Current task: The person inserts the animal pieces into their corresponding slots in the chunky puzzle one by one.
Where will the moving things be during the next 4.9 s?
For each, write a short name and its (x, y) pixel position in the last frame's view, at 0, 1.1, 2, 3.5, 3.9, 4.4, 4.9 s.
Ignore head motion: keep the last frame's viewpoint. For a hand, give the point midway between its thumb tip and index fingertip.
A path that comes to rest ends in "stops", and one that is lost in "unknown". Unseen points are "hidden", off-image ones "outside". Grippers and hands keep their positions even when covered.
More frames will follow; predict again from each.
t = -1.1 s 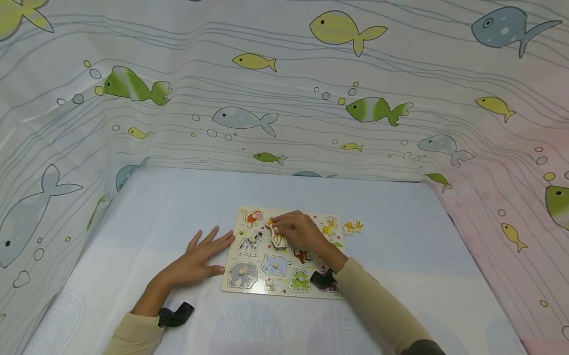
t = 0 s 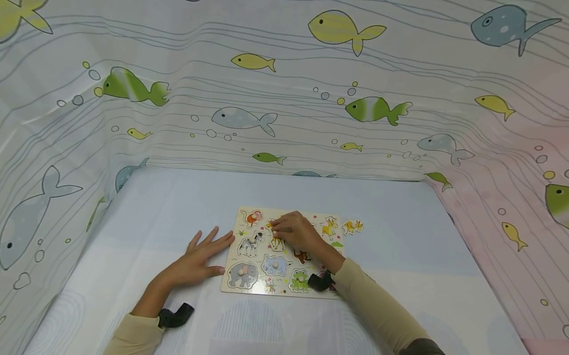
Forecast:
right hand: (268, 235) (267, 234) (293, 214) (353, 218) (350, 222) stops

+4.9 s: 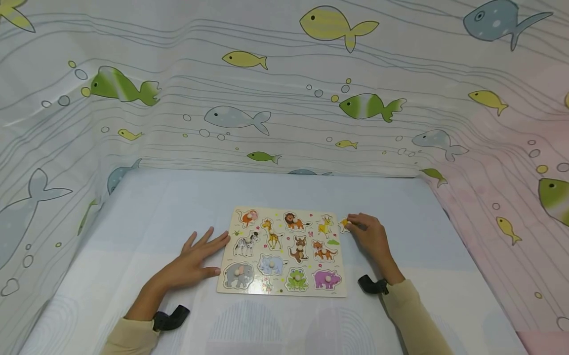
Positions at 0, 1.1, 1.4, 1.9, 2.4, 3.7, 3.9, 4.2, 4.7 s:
yellow animal puzzle piece: (345, 225) (341, 225) (338, 223) (328, 222) (325, 224) stops
right hand: (343, 223) (337, 221) (334, 220) (324, 219) (320, 221) (318, 225) stops

